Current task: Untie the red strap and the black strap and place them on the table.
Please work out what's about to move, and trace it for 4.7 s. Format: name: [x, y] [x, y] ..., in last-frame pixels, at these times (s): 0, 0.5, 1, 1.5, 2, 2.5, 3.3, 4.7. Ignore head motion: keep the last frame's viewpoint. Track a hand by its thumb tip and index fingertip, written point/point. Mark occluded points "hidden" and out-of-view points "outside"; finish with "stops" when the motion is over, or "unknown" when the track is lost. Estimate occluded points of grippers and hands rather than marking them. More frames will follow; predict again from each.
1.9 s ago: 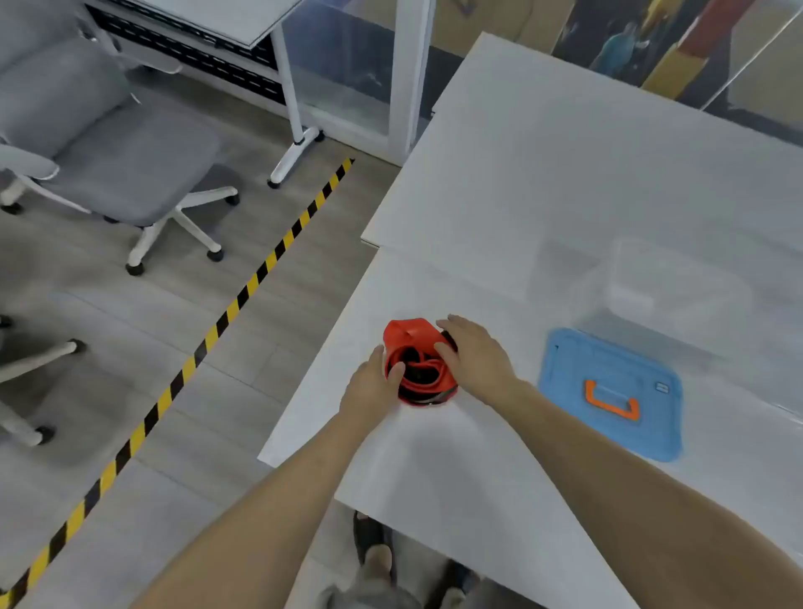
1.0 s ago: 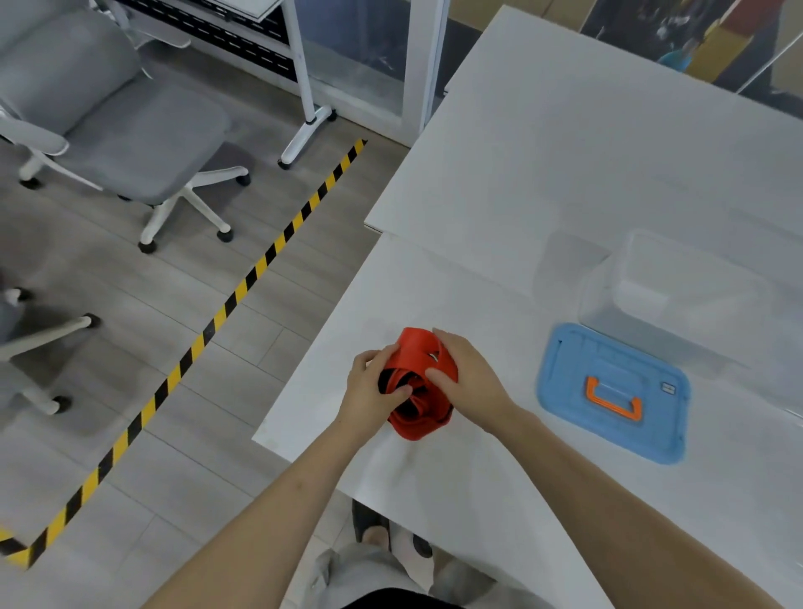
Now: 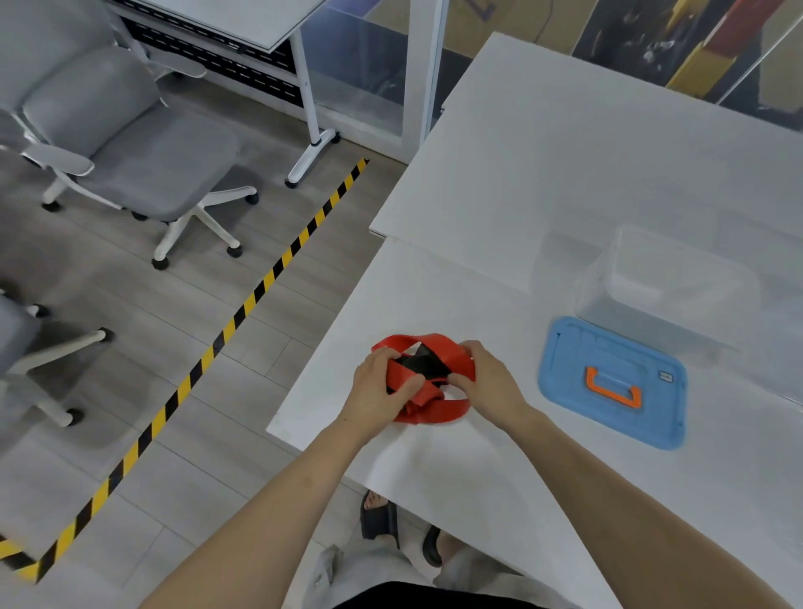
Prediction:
red strap: [424, 382] [426, 398] [449, 376] [450, 389] [463, 390] [455, 395] [450, 395] [450, 417]
black strap: [424, 364] [406, 359] [411, 345] [415, 382] [427, 377] [445, 378] [426, 382] [452, 408]
left hand: [422, 379]/[407, 359] [392, 370]/[395, 338] [410, 357]/[404, 325] [418, 405]/[393, 355] [419, 383]/[424, 360] [415, 408]/[423, 374] [395, 337]/[403, 332] [416, 409]/[426, 383]
right hand: [452, 376]/[454, 358] [466, 389]/[468, 387] [506, 389]/[504, 380] [499, 410]/[497, 406] [518, 409]/[513, 394] [502, 435]/[507, 419] [505, 459]/[508, 431] [508, 380]/[496, 374]

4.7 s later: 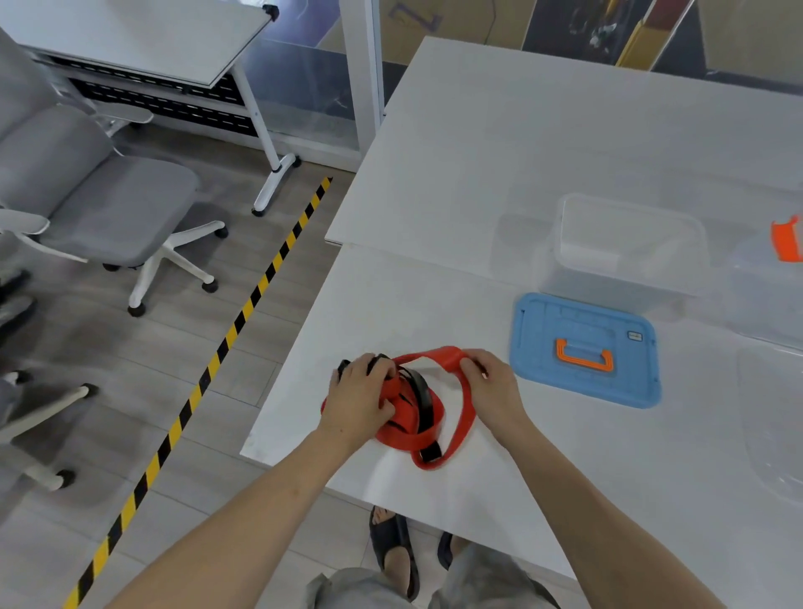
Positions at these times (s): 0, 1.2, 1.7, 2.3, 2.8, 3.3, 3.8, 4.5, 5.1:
red strap: [417, 408] [421, 415] [435, 407] [430, 402] [404, 406] [429, 408] [431, 403] [439, 418] [449, 399]
black strap: [418, 399] [396, 396] [388, 398] [381, 395] [370, 386] [389, 380] [380, 369] [410, 385] [403, 385]
left hand: [382, 405]/[389, 378] [413, 406]/[395, 357] [368, 417]/[383, 363] [396, 431]/[373, 364] [340, 404]/[346, 361] [360, 383]/[374, 348] [343, 376]/[338, 343] [401, 361]/[400, 347] [358, 383]/[347, 385]
right hand: [468, 362]/[457, 358] [466, 429]/[467, 415] [461, 442]/[456, 439] [426, 432]/[428, 398] [417, 416]/[416, 405] [464, 434]/[467, 449] [480, 443]/[474, 434] [460, 445]/[470, 415] [490, 450]/[493, 445]

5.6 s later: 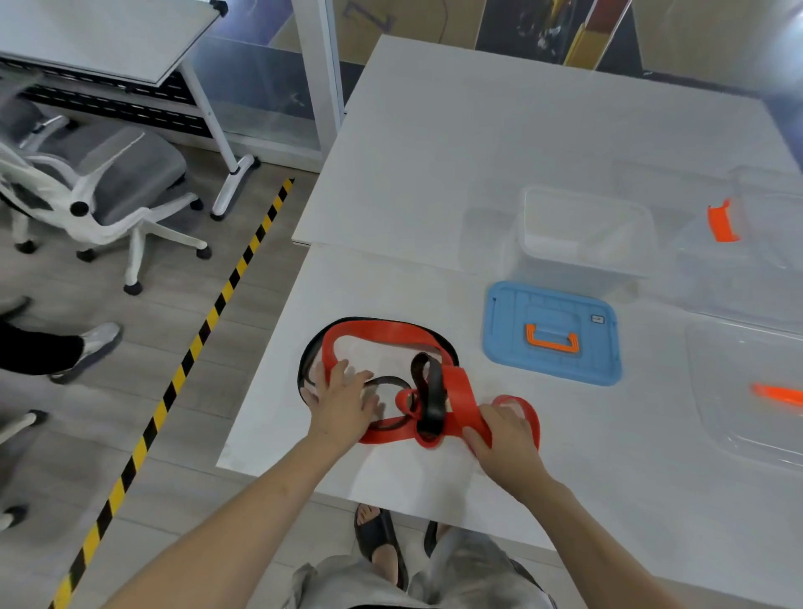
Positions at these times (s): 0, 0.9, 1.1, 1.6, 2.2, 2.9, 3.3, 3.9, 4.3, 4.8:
red strap: [433, 392] [429, 387] [432, 385] [427, 390] [427, 392] [417, 402] [410, 413] [424, 416] [416, 418] [423, 419]
black strap: [401, 380] [429, 387] [427, 406] [435, 425] [429, 422] [413, 422] [426, 371] [393, 311] [353, 337] [356, 325]
left hand: [374, 398]/[369, 377] [424, 404]/[425, 405] [420, 400]/[421, 401] [406, 389]/[410, 386] [448, 437]/[418, 414] [404, 419]/[381, 379] [381, 446]/[372, 398] [369, 421]/[354, 384] [361, 415]/[336, 397] [360, 415]/[345, 390]
right hand: [468, 426]/[471, 421] [519, 407]/[517, 385] [528, 392]/[528, 369] [509, 430]/[509, 407] [490, 437]/[475, 417] [428, 420]/[444, 431] [448, 371]/[446, 366] [420, 269]/[408, 271] [371, 344]/[353, 342] [390, 297]/[383, 287]

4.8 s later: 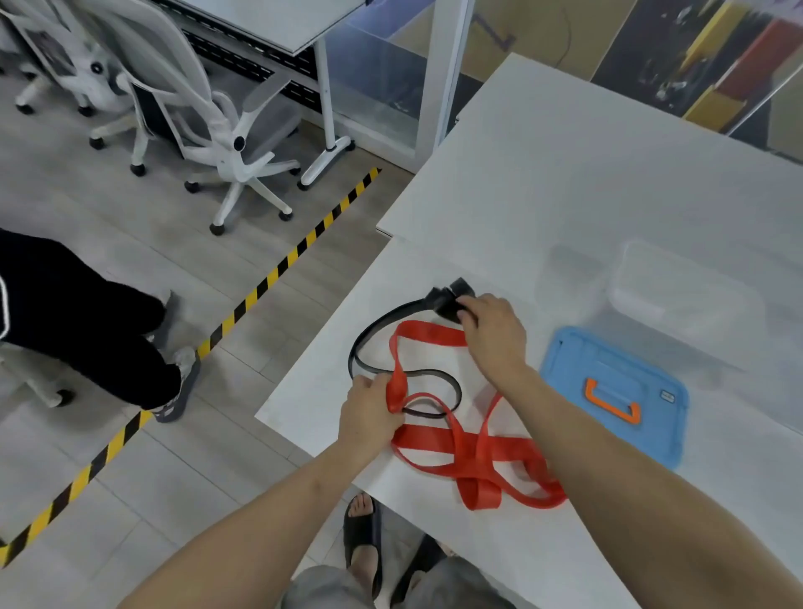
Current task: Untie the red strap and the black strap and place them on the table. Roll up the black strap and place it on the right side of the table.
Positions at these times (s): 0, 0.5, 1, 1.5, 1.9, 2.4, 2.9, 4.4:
red strap: [462, 439] [471, 446] [472, 444] [471, 457] [467, 460] [458, 475] [512, 507] [574, 507]
black strap: [420, 326] [421, 340] [429, 342] stops
left hand: [401, 415]/[393, 386] [399, 448]/[416, 436] [396, 414]/[410, 389] [387, 463]/[418, 437] [405, 503]/[431, 417] [384, 494]/[393, 435] [450, 486]/[460, 455] [472, 434]/[457, 396]
right hand: [465, 309]/[460, 298] [468, 364]/[439, 356] [480, 391]/[474, 394] [487, 471]/[488, 476] [469, 485]/[474, 414] [478, 529]/[472, 432] [535, 538]/[529, 474] [536, 434]/[532, 409]

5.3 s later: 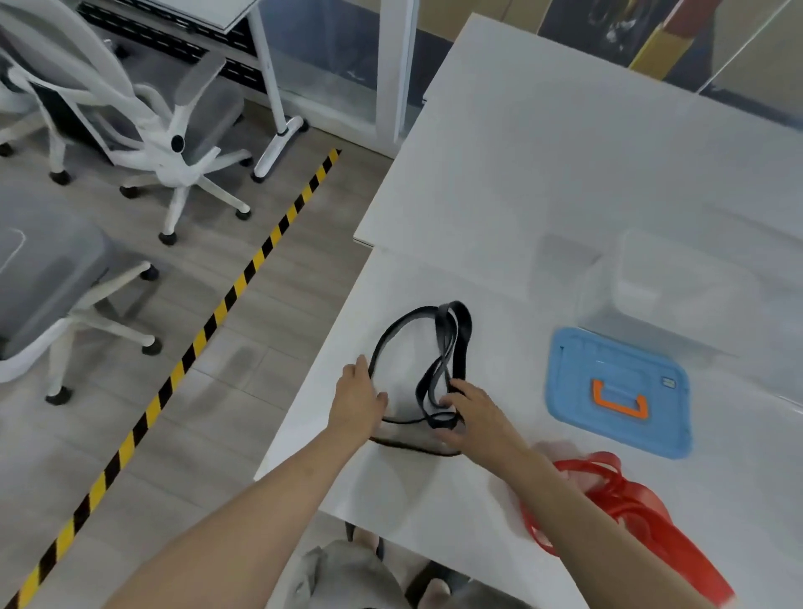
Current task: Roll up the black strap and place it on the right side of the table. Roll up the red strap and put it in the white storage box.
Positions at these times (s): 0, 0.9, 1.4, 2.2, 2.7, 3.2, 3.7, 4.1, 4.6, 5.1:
black strap: [429, 374] [419, 396] [420, 415] [421, 417] [589, 499] outside outside outside outside outside
left hand: [383, 395]/[365, 364] [370, 395]/[390, 367] [366, 393]/[393, 374] [395, 432]/[402, 390] [572, 522]/[576, 443] outside outside outside outside outside
right hand: [434, 430]/[440, 400] [434, 355]/[398, 317] [440, 376]/[445, 374] [462, 432]/[469, 423] [664, 569]/[666, 541] outside outside outside outside outside

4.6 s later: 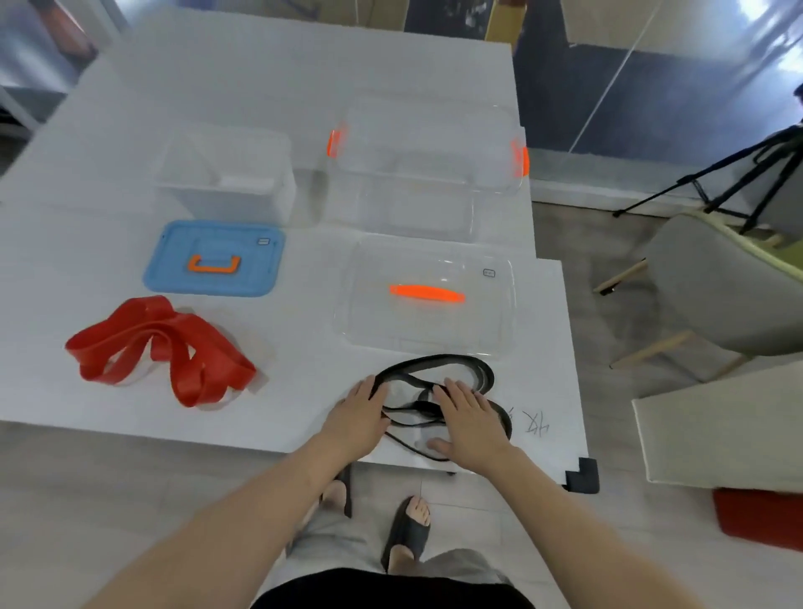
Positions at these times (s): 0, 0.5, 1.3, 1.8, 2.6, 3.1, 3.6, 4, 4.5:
red strap: [161, 345] [161, 345] [175, 347] [150, 329] [7, 289] outside [6, 282] [12, 279] outside
left hand: [386, 412]/[382, 377] [278, 410]/[270, 377] [84, 368]/[100, 355] [49, 331]/[65, 311] outside outside outside outside outside
right hand: [427, 435]/[438, 381] [344, 392]/[340, 368] [220, 374]/[226, 374] [142, 281]/[154, 254] outside outside outside outside outside

